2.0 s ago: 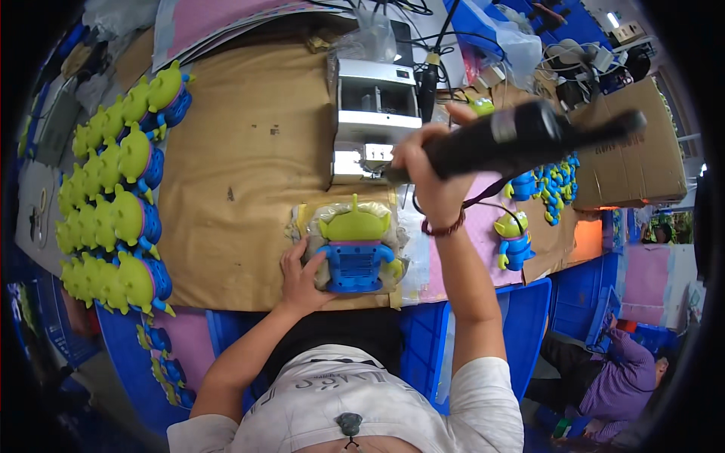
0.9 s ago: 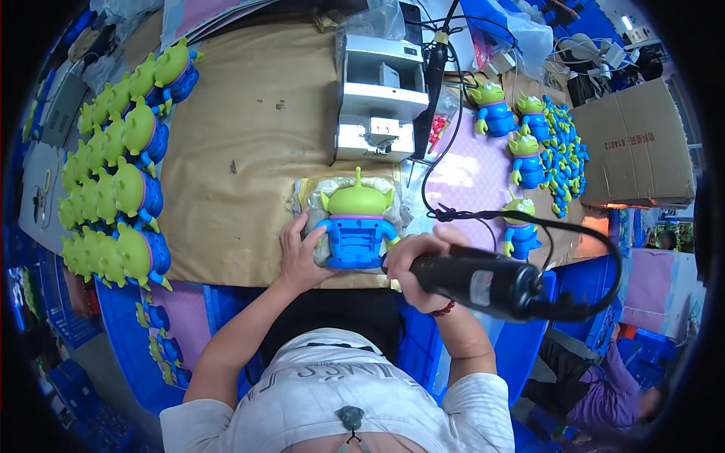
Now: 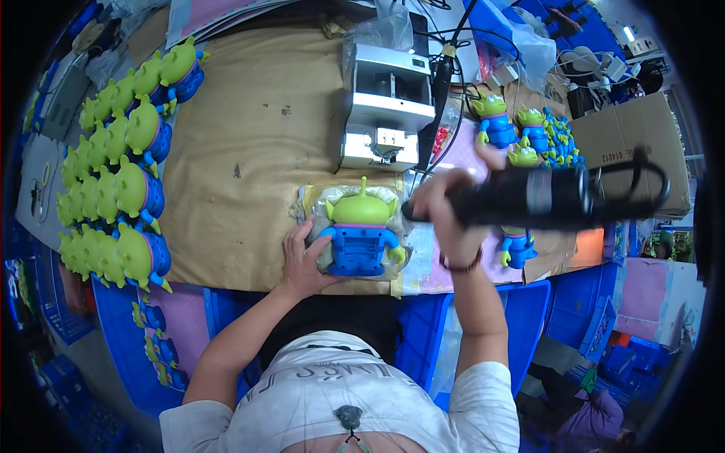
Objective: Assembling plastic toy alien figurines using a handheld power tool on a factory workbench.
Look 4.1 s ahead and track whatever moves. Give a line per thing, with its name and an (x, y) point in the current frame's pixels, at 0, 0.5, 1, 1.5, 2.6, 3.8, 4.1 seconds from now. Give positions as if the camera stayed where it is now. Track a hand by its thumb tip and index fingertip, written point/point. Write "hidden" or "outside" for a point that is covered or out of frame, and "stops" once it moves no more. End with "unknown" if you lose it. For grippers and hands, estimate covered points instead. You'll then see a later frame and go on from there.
black electric screwdriver: (510, 200) (446, 89) (428, 70) (434, 238) (399, 316) (538, 276) (532, 300)
green and blue alien figurine: (360, 232) (360, 232) (360, 232) (360, 232) (363, 231) (203, 67) (212, 65)
left hand: (343, 270)/(328, 235) (343, 272)/(328, 236) (342, 271)/(328, 235) (342, 270)/(327, 236) (328, 250)/(319, 241) (211, 94)/(201, 96) (211, 79)/(195, 78)
right hand: (417, 203)/(453, 155) (399, 114)/(422, 72) (387, 88)/(405, 76) (356, 259)/(375, 203) (345, 311)/(347, 286) (525, 273)/(540, 248) (494, 298)/(520, 273)

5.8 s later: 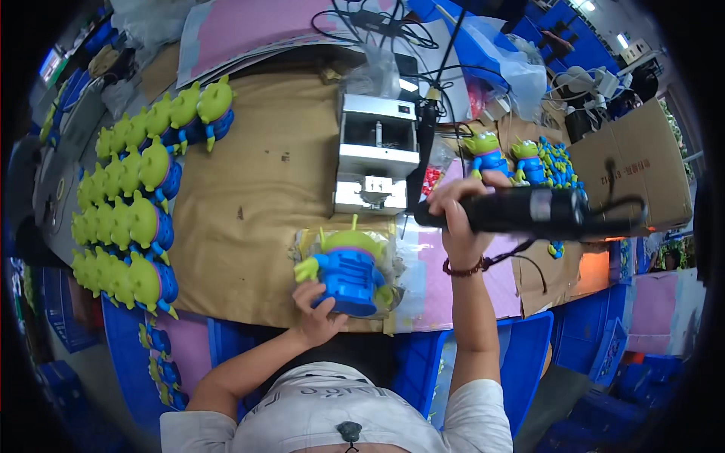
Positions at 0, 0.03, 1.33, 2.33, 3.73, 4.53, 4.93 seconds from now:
black electric screwdriver: (504, 212) (497, 195) (457, 255) (443, 284) (467, 174) (415, 256) (363, 300)
green and blue alien figurine: (216, 110) (216, 110) (216, 110) (216, 110) (325, 95) stops
left hand: (345, 308)/(331, 296) (342, 313)/(331, 300) (355, 297)/(378, 282) (329, 301)/(339, 269) (320, 127)/(308, 120) (316, 292)/(313, 267) (317, 291)/(316, 267)
right hand: (439, 209)/(484, 174) (430, 197)/(471, 162) (398, 263)/(441, 204) (373, 285)/(406, 240) (396, 176)/(446, 122) (337, 271)/(366, 196) (313, 297)/(321, 261)

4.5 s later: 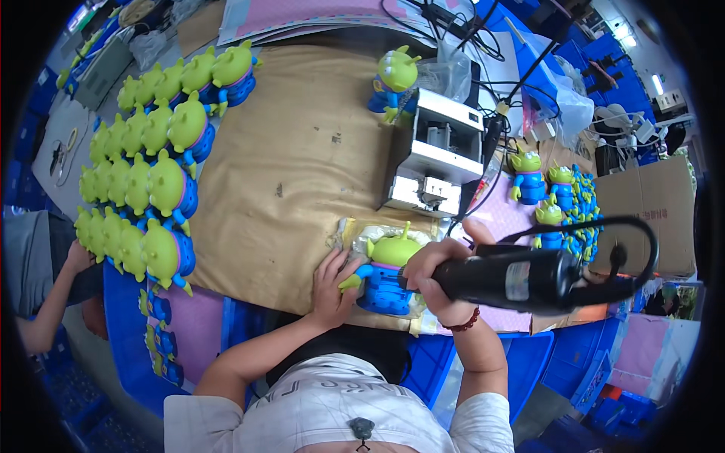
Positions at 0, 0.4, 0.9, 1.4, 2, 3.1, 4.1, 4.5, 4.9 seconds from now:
black electric screwdriver: (498, 279) (436, 312) (433, 320) (528, 175) (520, 280) (464, 371) (516, 231) (454, 350) (414, 383)
left hand: (356, 287)/(356, 260) (358, 286)/(359, 260) (367, 308)/(348, 265) stops
right hand: (412, 280)/(464, 211) (373, 300)/(404, 269) (373, 299)/(391, 281) (475, 172)/(506, 144) (451, 290)/(492, 235) (408, 343)/(446, 329) (444, 246)/(475, 188) (385, 333)/(416, 292) (363, 345)/(379, 341)

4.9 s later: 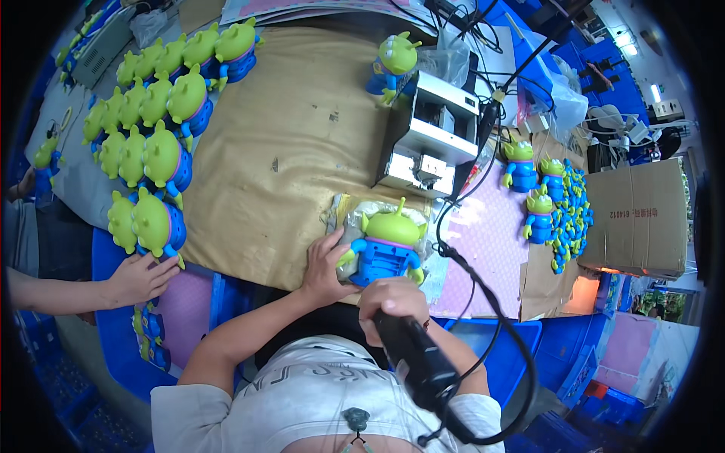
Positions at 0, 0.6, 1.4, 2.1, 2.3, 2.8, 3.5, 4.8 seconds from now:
black electric screwdriver: (412, 353) (479, 307) (537, 304) (526, 305) (522, 305) (504, 324) (550, 314) (523, 244)
green and blue alien figurine: (387, 246) (386, 247) (319, 101) (361, 50) stops
green and blue alien figurine: (539, 216) (539, 216) (539, 216) (539, 216) (539, 216) (532, 218) (462, 240) (385, 248)
left hand: (362, 283)/(346, 246) (366, 256)/(350, 249) (308, 130)/(298, 124) (350, 61)/(328, 55) (512, 82)/(515, 55) (541, 249)/(546, 250) (470, 277)/(486, 263) (386, 279)/(412, 267)
right hand: (359, 316)/(379, 306) (412, 319)/(410, 283) (526, 303)/(543, 279) (514, 303)/(525, 287) (511, 302)/(522, 286) (492, 322)/(505, 308) (531, 314)/(552, 289) (455, 246)/(495, 194)

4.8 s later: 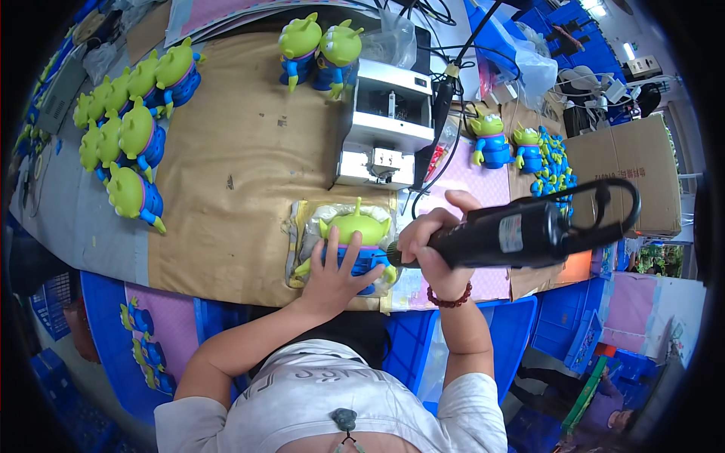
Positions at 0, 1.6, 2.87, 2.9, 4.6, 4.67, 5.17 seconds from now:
black electric screwdriver: (487, 239) (465, 113) (393, 300) (391, 299) (470, 301) (466, 311) (413, 381)
left hand: (358, 281)/(382, 267) (322, 275)/(304, 240) (321, 269)/(315, 244) (320, 269)/(315, 244) (335, 287)/(312, 250) stops
right hand: (409, 250)/(448, 186) (408, 122)/(432, 92) (328, 279)/(344, 248) (328, 279)/(347, 247) (399, 300)/(441, 252) (396, 307)/(438, 263) (363, 345)/(383, 343)

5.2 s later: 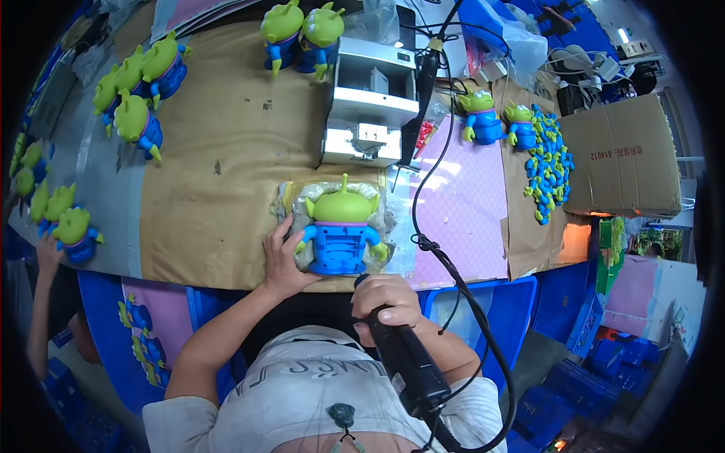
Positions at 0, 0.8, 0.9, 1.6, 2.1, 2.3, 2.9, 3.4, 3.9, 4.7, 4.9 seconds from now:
black electric screwdriver: (406, 360) (472, 112) (464, 97) (438, 249) (389, 317) (371, 345) (389, 307) (515, 244) (494, 254) (495, 271) (496, 274)
green and blue alien figurine: (340, 230) (340, 230) (340, 230) (340, 230) (340, 230) (340, 230) (340, 226) (234, 135) (245, 39) (262, 27) (262, 27)
left hand: (326, 269)/(301, 232) (327, 269)/(303, 230) (327, 269)/(303, 231) (329, 270)/(302, 230) (327, 269)/(301, 229) (325, 267)/(302, 230) (314, 243)/(305, 231) (204, 160)/(221, 157) (250, 57)/(234, 60) (488, 148)/(499, 148) (484, 149)/(493, 151)
right hand: (353, 323)/(371, 318) (407, 117)/(455, 76) (401, 105)/(442, 66) (348, 257)/(374, 190) (323, 306)/(343, 263) (315, 309)/(320, 291) (331, 315)/(339, 268) (495, 252)/(514, 210) (476, 257)/(488, 231) (487, 273)/(491, 253) (489, 275)/(493, 257)

